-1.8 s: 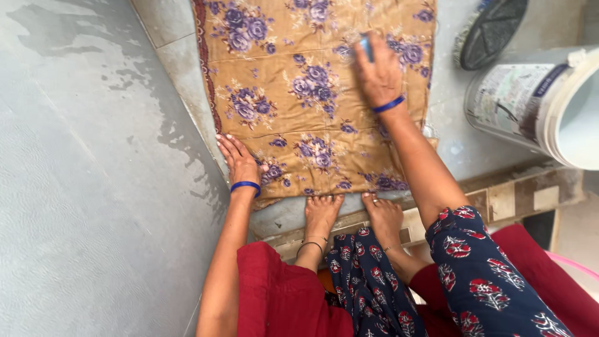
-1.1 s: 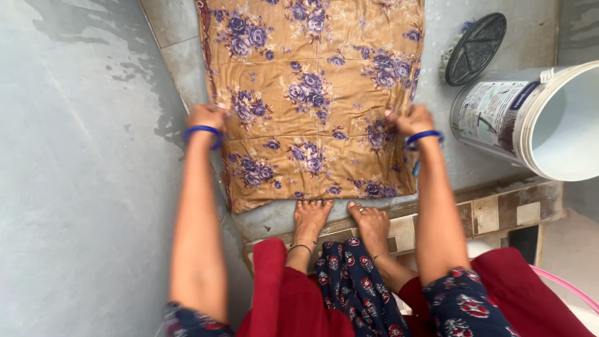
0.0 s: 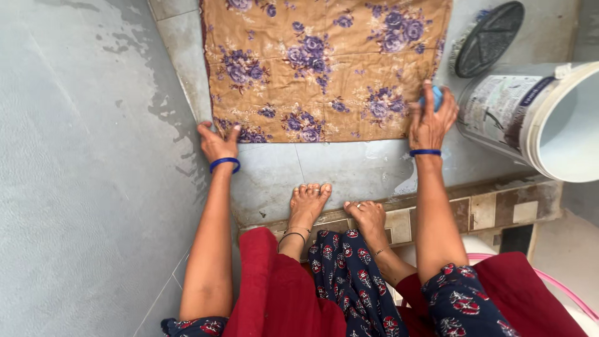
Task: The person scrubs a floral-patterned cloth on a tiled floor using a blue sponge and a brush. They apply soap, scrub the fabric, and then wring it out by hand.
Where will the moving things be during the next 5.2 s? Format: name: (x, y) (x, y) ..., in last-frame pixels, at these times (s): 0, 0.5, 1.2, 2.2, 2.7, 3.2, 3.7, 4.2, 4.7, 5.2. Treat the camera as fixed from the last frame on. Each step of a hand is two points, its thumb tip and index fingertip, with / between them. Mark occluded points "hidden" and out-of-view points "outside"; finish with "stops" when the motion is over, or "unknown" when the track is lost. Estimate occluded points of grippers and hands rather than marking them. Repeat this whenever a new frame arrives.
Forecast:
tan cloth with purple flowers: (320, 67) (320, 71) (324, 54) (316, 55) (313, 67) (314, 71) (319, 83) (321, 81) (319, 84) (314, 82)
blue soap bar: (432, 98) (428, 174) stops
black oval scrub brush: (488, 39) (476, 41) (133, 117) (173, 45) (192, 12) (288, 70) (195, 108) (261, 134) (417, 123) (410, 142)
left hand: (237, 130)/(208, 125) (229, 135)/(215, 139) (248, 180)/(222, 145) (246, 182)/(219, 142) (244, 179)/(219, 141) (247, 181)/(220, 142) (234, 169)/(220, 144) (236, 166)/(227, 146) (243, 156)/(225, 141) (213, 109)/(211, 113)
right hand: (416, 106)/(427, 90) (452, 70)/(494, 57) (236, 123)/(217, 93) unknown

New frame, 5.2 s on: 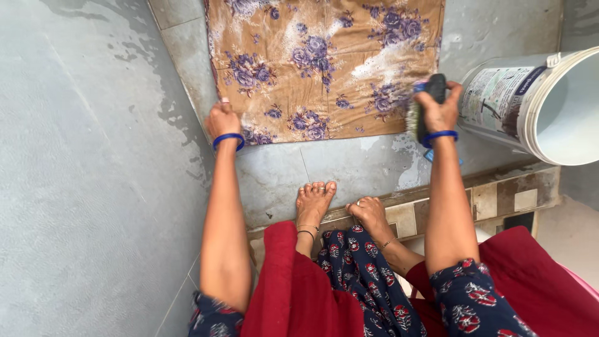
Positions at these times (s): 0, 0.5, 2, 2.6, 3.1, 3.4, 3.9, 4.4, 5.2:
tan cloth with purple flowers: (323, 66) (315, 85) (317, 72) (318, 76) (318, 78) (319, 80) (327, 76) (324, 73) (322, 57)
black oval scrub brush: (429, 105) (437, 138) (319, 118) (303, 106) (366, 41) (256, 76) (260, 44) (391, 42) outside
left hand: (226, 99)/(223, 104) (223, 147)/(213, 145) (292, 165)/(239, 129) (290, 166)/(240, 129) (288, 170)/(237, 131) (285, 169)/(235, 129) (278, 175)/(225, 135) stops
right hand: (418, 96)/(447, 84) (418, 135)/(453, 118) (320, 128)/(316, 103) (308, 118)/(303, 95) (353, 65)/(367, 38) (269, 95)/(264, 57) (259, 60)/(257, 23) (381, 48)/(410, 13) (187, 25)/outside

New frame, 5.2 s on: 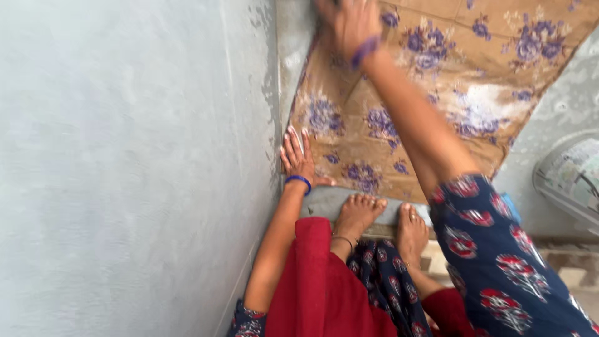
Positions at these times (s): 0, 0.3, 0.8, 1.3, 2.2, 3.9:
tan cloth with purple flowers: (426, 94) (428, 102) (423, 109) (419, 105) (413, 100) (414, 99)
black oval scrub brush: (332, 6) (313, 87) (319, 119) (400, 88) (586, 120) (586, 120)
left hand: (336, 189)/(301, 137) (335, 189)/(301, 137) (330, 188)/(299, 138) (332, 187)/(299, 136) (329, 79)/(292, 50) (307, 20)/(295, 14)
right hand: (319, 29)/outside (316, 98)/(296, 82) (316, 140)/(305, 111) (385, 90)/(405, 74) (513, 107)/(558, 94) unknown

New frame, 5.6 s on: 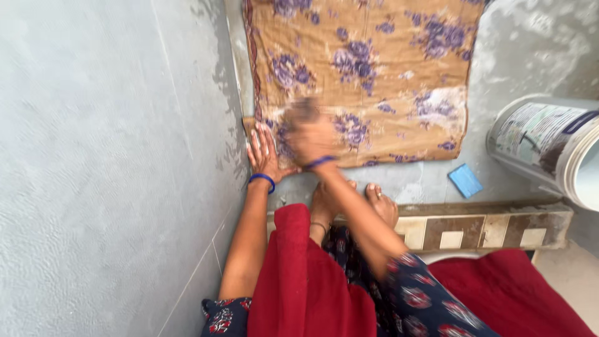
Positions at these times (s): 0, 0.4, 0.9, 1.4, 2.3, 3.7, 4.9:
tan cloth with purple flowers: (363, 80) (361, 78) (363, 78) (370, 70) (373, 75) (365, 101) (367, 100)
black oval scrub brush: (302, 114) (458, 66) (337, 59) (257, 94) (458, 33) (366, 24) (275, 120)
left hand: (299, 172)/(270, 128) (299, 175)/(263, 131) (298, 174)/(263, 129) (301, 175)/(266, 132) (306, 124)/(280, 108) (306, 174)/(282, 167) (282, 146)/(268, 142)
right hand: (305, 129)/(305, 118) (426, 78)/(453, 50) (346, 76)/(329, 50) (274, 99)/(272, 82) (435, 55)/(466, 11) (344, 48)/(351, 18) (278, 134)/(262, 110)

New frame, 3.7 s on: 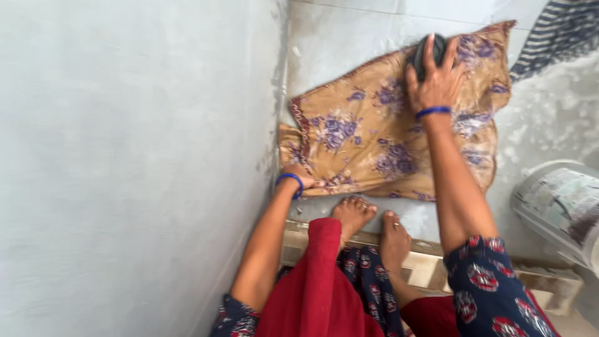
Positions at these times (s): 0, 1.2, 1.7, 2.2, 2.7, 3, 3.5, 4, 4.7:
tan cloth with purple flowers: (398, 126) (400, 127) (382, 127) (382, 128) (390, 125) (386, 124) (382, 123) (392, 126) (391, 126)
black oval scrub brush: (429, 56) (316, 128) (466, 21) (489, 3) (386, 104) (493, 74) (487, 55) (377, 116) (409, 110)
left hand: (323, 184)/(300, 171) (309, 152)/(295, 145) (302, 153)/(288, 151) (293, 156)/(290, 156) (304, 154)/(290, 156) (310, 155)/(289, 156) stops
right hand: (399, 73)/(414, 46) (313, 141)/(305, 114) (433, 37)/(453, 10) (458, 14)/outside (379, 125)/(379, 98) (455, 88)/(473, 65) (453, 64)/(481, 40) (370, 133)/(377, 110) (395, 121)/(403, 97)

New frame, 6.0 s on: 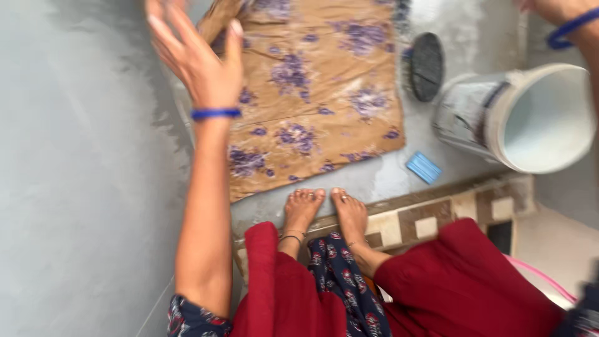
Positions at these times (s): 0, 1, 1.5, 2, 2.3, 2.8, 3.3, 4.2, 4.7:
left hand: (235, 39)/(172, 13) (383, 114)/(398, 117) (315, 108)/(326, 104) (372, 116)/(383, 118) (368, 114)/(377, 106) (341, 113)/(353, 110) (382, 120)/(393, 120) (348, 104)/(361, 106) (328, 42)/(328, 25)
right hand: (451, 95)/(453, 99) (419, 148)/(400, 142) (471, 109)/(471, 115) (433, 149)/(423, 148) (496, 133)/(488, 123) (488, 111)/(485, 121) (418, 154)/(399, 146) (488, 90)/(498, 98) (524, 97)/(518, 90)

